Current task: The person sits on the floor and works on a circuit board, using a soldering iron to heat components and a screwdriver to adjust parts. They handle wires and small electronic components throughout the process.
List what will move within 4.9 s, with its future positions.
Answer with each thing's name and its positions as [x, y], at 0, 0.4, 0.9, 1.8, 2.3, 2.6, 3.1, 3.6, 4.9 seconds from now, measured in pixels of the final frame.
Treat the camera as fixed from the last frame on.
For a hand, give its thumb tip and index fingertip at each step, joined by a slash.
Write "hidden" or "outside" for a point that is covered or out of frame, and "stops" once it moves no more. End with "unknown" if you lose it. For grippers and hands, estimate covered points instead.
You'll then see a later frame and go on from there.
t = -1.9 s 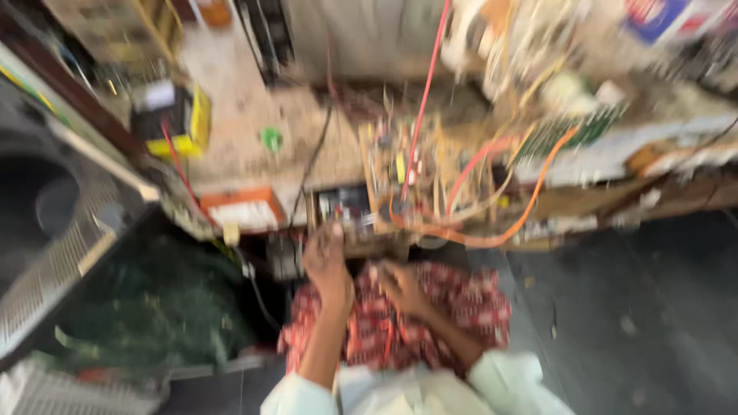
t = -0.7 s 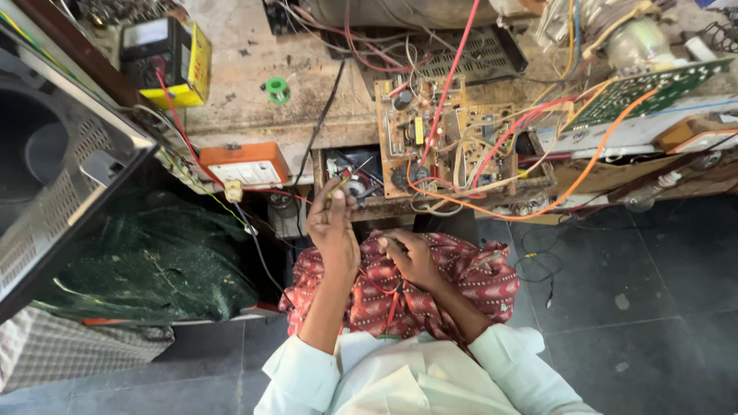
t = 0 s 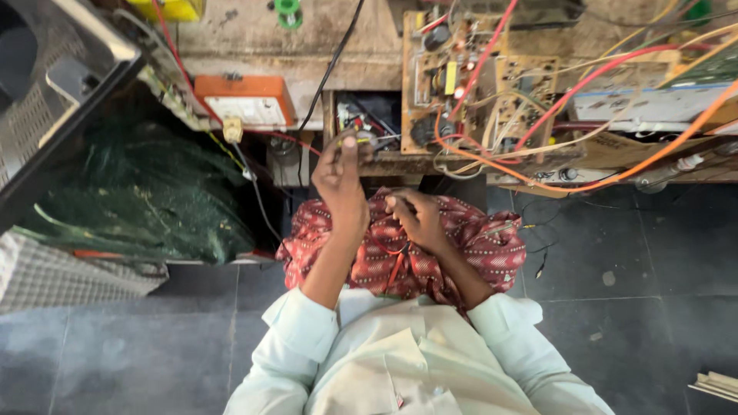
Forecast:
cream power plug with black cord: [232, 129] [232, 129] [232, 129] [232, 129] [232, 129] [232, 129] [227, 130] [245, 156] [405, 218]
left hand: [350, 142]/[354, 132] [356, 136]/[360, 127] [361, 131]/[360, 125] [364, 128]/[365, 131] [366, 127]/[365, 125] [364, 129]/[358, 123] [239, 123]/[227, 130] [245, 156]/[244, 167] [408, 219]/[403, 206]
right hand: [392, 200]/[389, 201] [387, 200]/[383, 201] [389, 206]/[388, 208] [398, 222]/[395, 220] [399, 223]/[396, 221] [397, 223]/[394, 226] [407, 244]/[403, 239] outside [698, 75]/outside

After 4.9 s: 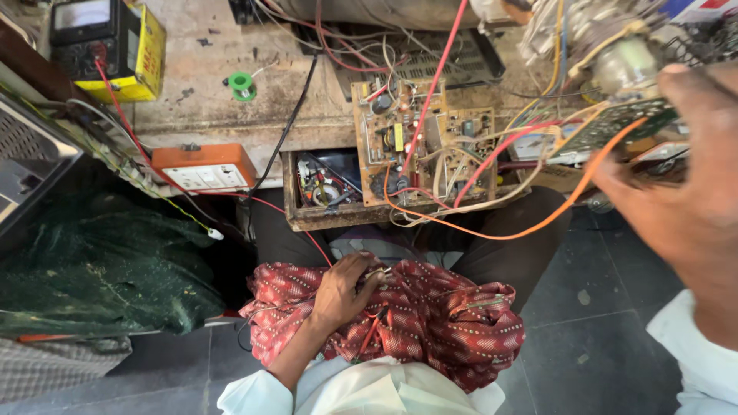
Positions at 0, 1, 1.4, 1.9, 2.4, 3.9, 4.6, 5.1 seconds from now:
large brown main circuit board: [422, 148] [422, 148] [422, 148] [422, 148] [422, 148] [422, 125] stops
small CRT neck board with white socket: [611, 127] [634, 128] [633, 133] [628, 141] [569, 234] [423, 226] stops
cream power plug with black cord: [376, 274] [340, 252] stops
left hand: [379, 276]/[373, 262] [345, 198]/[342, 193] [338, 195]/[335, 189] [337, 196]/[332, 189] [361, 181]/[357, 175] [370, 146]/[365, 130] [377, 147]/[369, 127] [380, 145]/[369, 123]
right hand: [612, 139]/[673, 88] [591, 160]/[613, 111] [581, 157]/[588, 135] [573, 164]/[620, 101] [538, 213]/[574, 200] [422, 56]/[420, 52] [420, 62]/[418, 55] [419, 68]/[425, 61]

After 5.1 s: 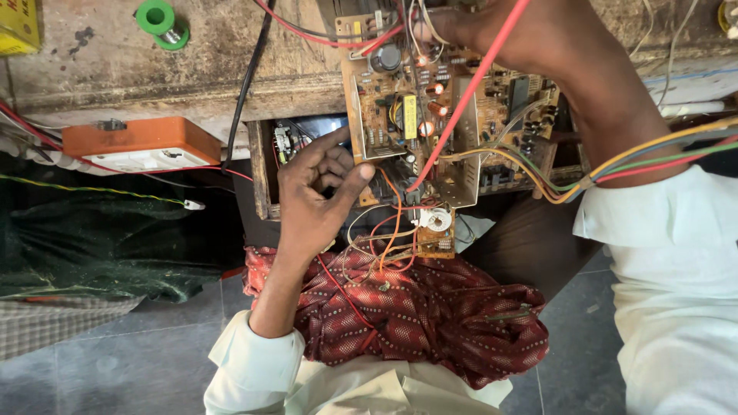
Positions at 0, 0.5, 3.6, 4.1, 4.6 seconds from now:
large brown main circuit board: [441, 115] [444, 125] hidden [499, 186] [440, 153]

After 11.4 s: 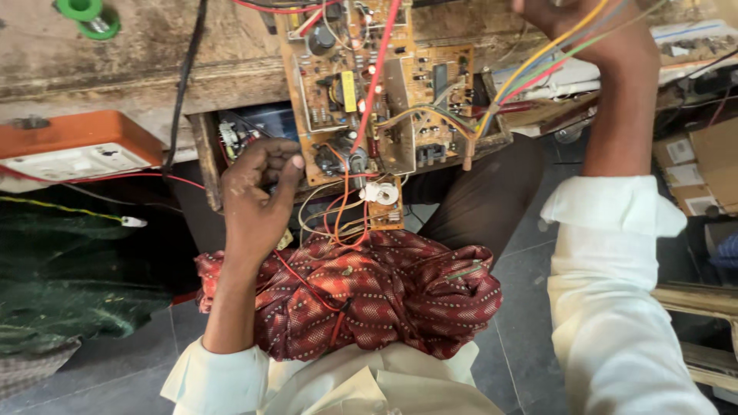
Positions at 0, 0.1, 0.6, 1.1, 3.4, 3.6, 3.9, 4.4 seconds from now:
large brown main circuit board: [383, 95] [382, 94] [391, 97] [384, 92] [390, 105] [390, 105] [392, 107] [397, 111]
thin beige wire with connector: [519, 29] [517, 48] [499, 44] [367, 8] hidden hidden hidden hidden
left hand: [298, 159]/[296, 150] [300, 160]/[298, 151] [310, 161]/[307, 152] [303, 163]/[303, 153] [316, 167]/[312, 157] [316, 168]/[313, 158] [318, 170]/[316, 160] [316, 164]/[314, 154]
right hand: [513, 12]/[523, 5] [527, 37]/[528, 25] [511, 34]/[511, 27] outside unknown

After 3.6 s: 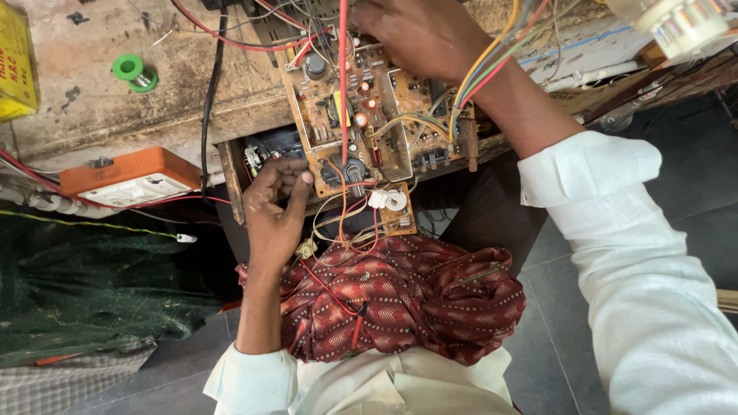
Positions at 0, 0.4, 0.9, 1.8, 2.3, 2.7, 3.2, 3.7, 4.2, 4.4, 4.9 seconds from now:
large brown main circuit board: [374, 111] [375, 112] [381, 116] [390, 109] [420, 86] [411, 73] [403, 66] [387, 61] stops
left hand: [308, 176]/[305, 166] [309, 177]/[307, 168] [305, 172]/[303, 163] [273, 26]/outside [266, 32]/outside [256, 47]/outside [260, 38]/outside [266, 42]/[271, 1] [271, 36]/outside [273, 33]/outside [273, 40]/outside
right hand: [383, 29]/[354, 12] [381, 26]/[365, 15] [368, 31]/[362, 19] [423, 184]/[419, 169] [454, 138]/[456, 125] [447, 126]/[448, 114] [442, 101]/[445, 88] [437, 94]/[438, 74] [441, 102]/[436, 67] [441, 99]/[434, 70] [440, 96]/[433, 75]

